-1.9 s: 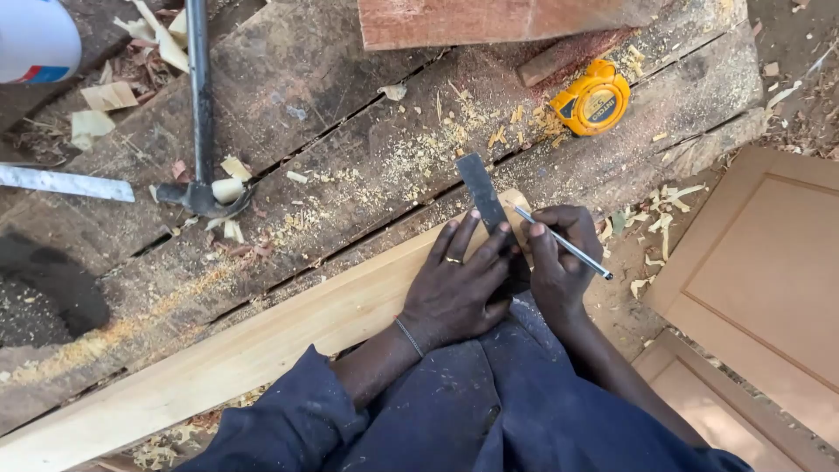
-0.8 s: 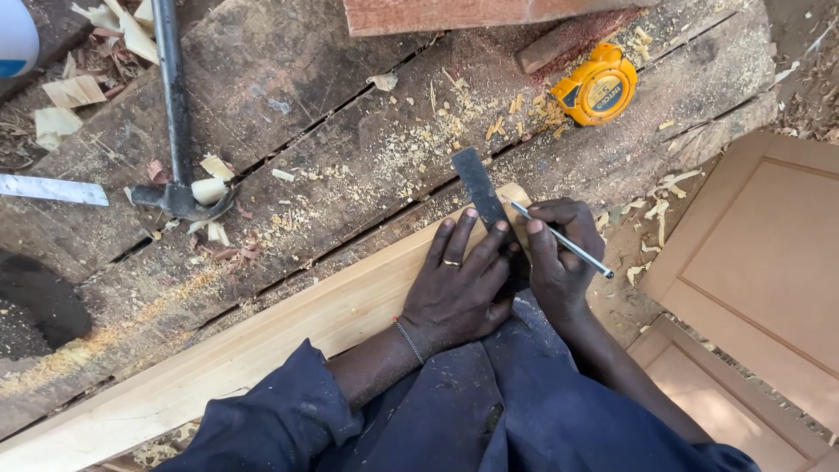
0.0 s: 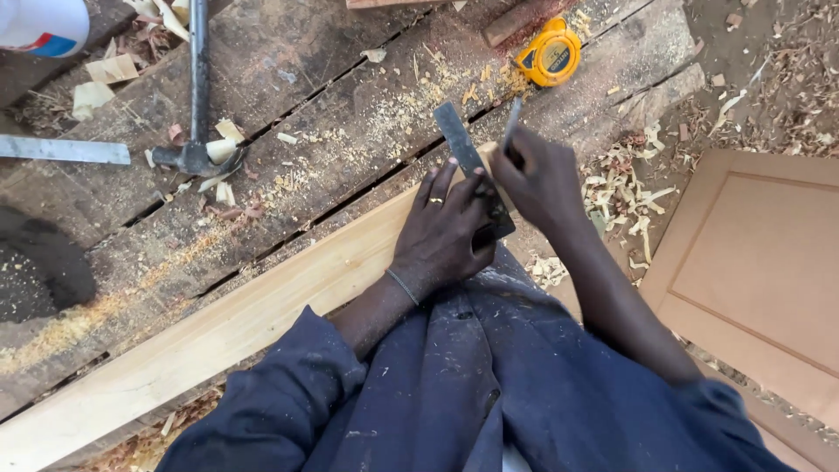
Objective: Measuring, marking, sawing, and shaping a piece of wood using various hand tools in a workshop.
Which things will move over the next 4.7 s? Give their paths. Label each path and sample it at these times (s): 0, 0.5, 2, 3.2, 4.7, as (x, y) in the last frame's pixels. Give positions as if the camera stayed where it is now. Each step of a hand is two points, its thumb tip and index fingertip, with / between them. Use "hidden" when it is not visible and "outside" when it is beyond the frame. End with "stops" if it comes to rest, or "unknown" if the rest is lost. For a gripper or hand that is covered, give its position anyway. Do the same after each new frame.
long pale wooden plank: (249, 319) (249, 319) (174, 375) (252, 380) (230, 417)
small metal try square: (465, 155) (470, 165) (362, 169) outside outside
striped pencil: (511, 126) (567, 228) (446, 155) (602, 395) outside
left hand: (491, 240)/(492, 192) (492, 242)/(492, 194) (402, 196)/(396, 200) outside outside
right hand: (489, 154)/(507, 162) (535, 231)/(531, 230) (483, 225)/(440, 164) (607, 400)/(510, 423) outside

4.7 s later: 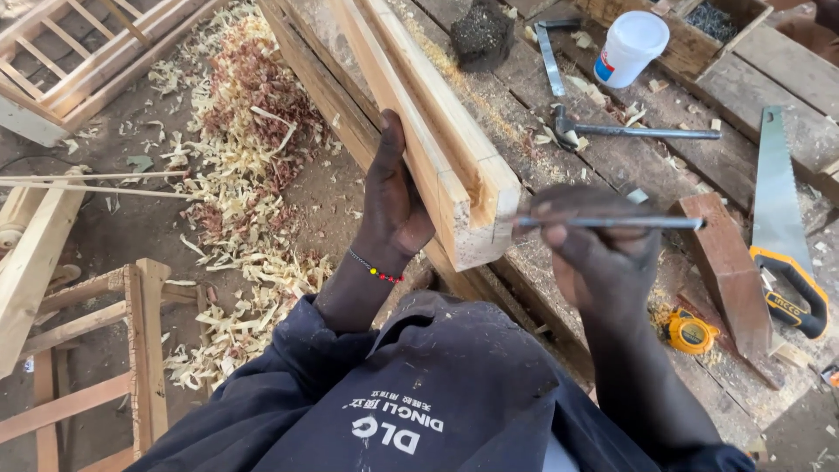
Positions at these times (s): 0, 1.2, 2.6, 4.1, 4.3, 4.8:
long pale wooden plank: (426, 118) (444, 126) (421, 130) (446, 186) (445, 187) (447, 196)
striped pencil: (610, 223) (607, 232) (554, 289) (545, 243) (558, 272) (540, 269)
left hand: (389, 121)/(432, 100) (408, 107)/(449, 105) (409, 168)/(452, 169) (462, 178)/(462, 181) (459, 181)/(458, 184) (456, 182)/(471, 179)
right hand: (551, 233)/(548, 223) (543, 236)/(552, 219) (512, 312)/(508, 293) (507, 253)/(498, 252) (522, 292)/(511, 292) (503, 282)/(502, 279)

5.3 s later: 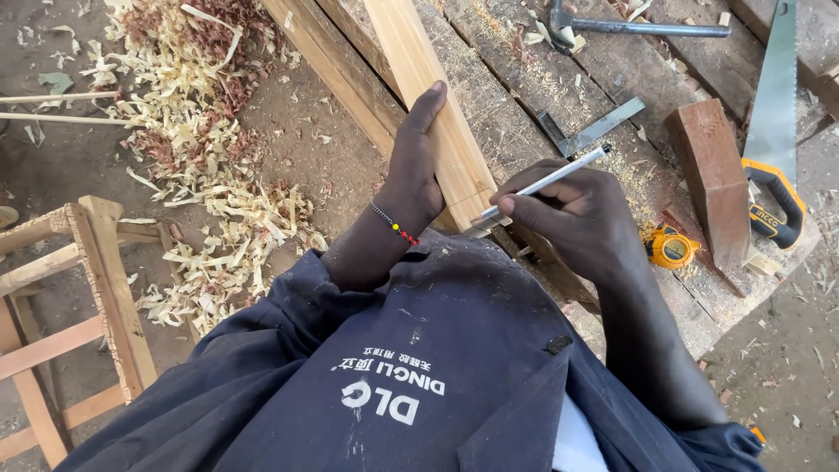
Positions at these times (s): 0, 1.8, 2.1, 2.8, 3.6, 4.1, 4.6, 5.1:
long pale wooden plank: (430, 105) outside (416, 33) (407, 37) (494, 72) (522, 76) (513, 80) (513, 80)
yellow tape measure: (671, 248) (671, 248) (672, 239) (584, 83) stops
hand saw with orange and black handle: (772, 131) (772, 131) (772, 131) (772, 131) (779, 135) (783, 124) outside outside
slotted metal plane blade: hidden hidden hidden hidden (704, 154) (704, 154) (706, 173) (694, 123)
left hand: (443, 87)/(449, 84) (511, 206)/(493, 198) (485, 215)/(552, 194) (486, 199)/(542, 192) (586, 265)/(635, 229) (642, 284)/(702, 258) (678, 174)/(713, 156) (678, 138)/(687, 130)

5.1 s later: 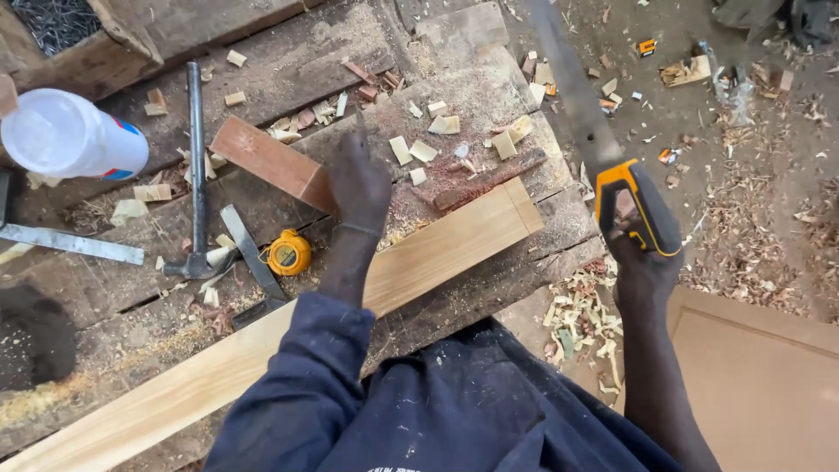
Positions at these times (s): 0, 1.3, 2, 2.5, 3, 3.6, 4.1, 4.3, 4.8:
long pale wooden plank: (269, 347) (269, 347) (349, 306) (420, 280) (435, 278) (450, 287) stops
hand saw with orange and black handle: (600, 147) (704, 245) (711, 281) (742, 285) (723, 266) (724, 260) (729, 259) (736, 287) (741, 277)
left hand: (374, 162)/(368, 149) (409, 156)/(361, 127) (566, 215)/(558, 168) (567, 137)/(554, 149) (568, 131)/(549, 153) (575, 129)/(554, 157) stops
right hand: (606, 230)/(626, 223) (671, 295)/(694, 291) (716, 288)/(714, 275) (747, 346)/(733, 359) (732, 326)/(728, 344) (732, 320)/(725, 329) (730, 315)/(730, 334) (746, 349)/(738, 361) (740, 334)/(746, 362)

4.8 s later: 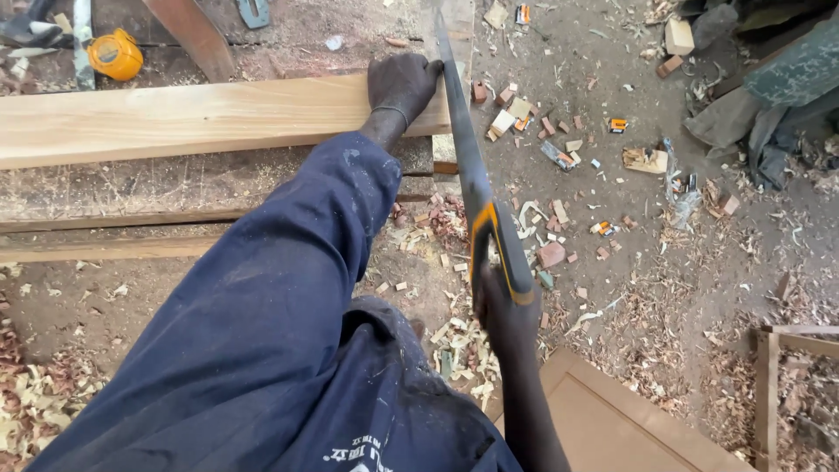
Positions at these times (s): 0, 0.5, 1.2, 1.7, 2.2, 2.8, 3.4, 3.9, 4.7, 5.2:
hand saw with orange and black handle: (473, 173) (468, 145) (467, 94) (479, 215) (493, 245) (492, 247) (488, 249) (478, 248) (460, 150) (469, 219)
left hand: (441, 60)/(423, 90) (444, 54)/(424, 90) (398, 77)/(388, 76) (388, 75)/(369, 82) (387, 75)/(364, 82) (387, 78)/(365, 85) (385, 79)/(363, 82) (387, 73)/(367, 81) (386, 91)/(364, 96) (381, 79)/(363, 90)
right hand: (484, 268)/(481, 301) (482, 241)/(482, 255) (485, 163)/(481, 182) (499, 293)/(493, 312) (501, 338)/(502, 350) (499, 334)/(497, 345) (494, 334)/(489, 357) (493, 330)/(486, 319) (464, 227)/(466, 230) (477, 300)/(480, 325)

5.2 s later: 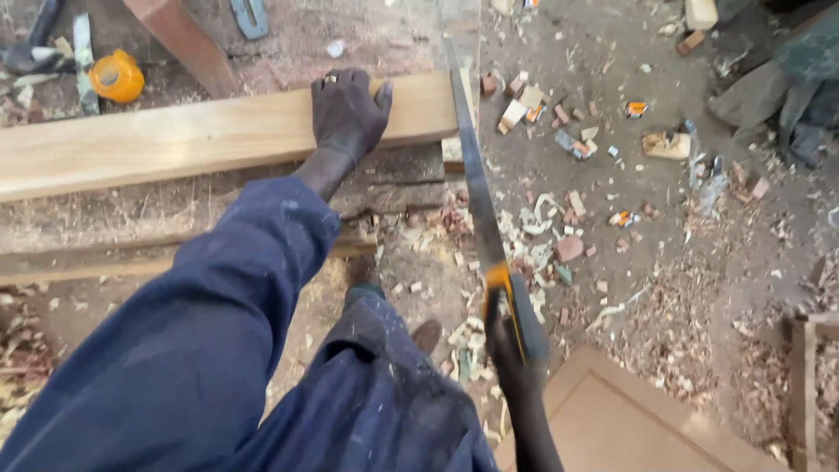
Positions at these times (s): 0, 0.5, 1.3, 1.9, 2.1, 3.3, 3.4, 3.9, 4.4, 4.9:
hand saw with orange and black handle: (486, 229) (496, 263) (473, 119) (477, 108) (478, 141) (480, 150) (482, 186) (474, 128) (467, 88) (474, 114)
right hand: (498, 314)/(501, 339) (508, 326)/(511, 345) (484, 211)/(483, 205) (477, 188)/(480, 178) (482, 223)/(486, 242) (485, 236)/(492, 258) (494, 284)/(497, 310) (475, 212)/(484, 221) (476, 165)/(478, 192) (476, 202)/(476, 222)

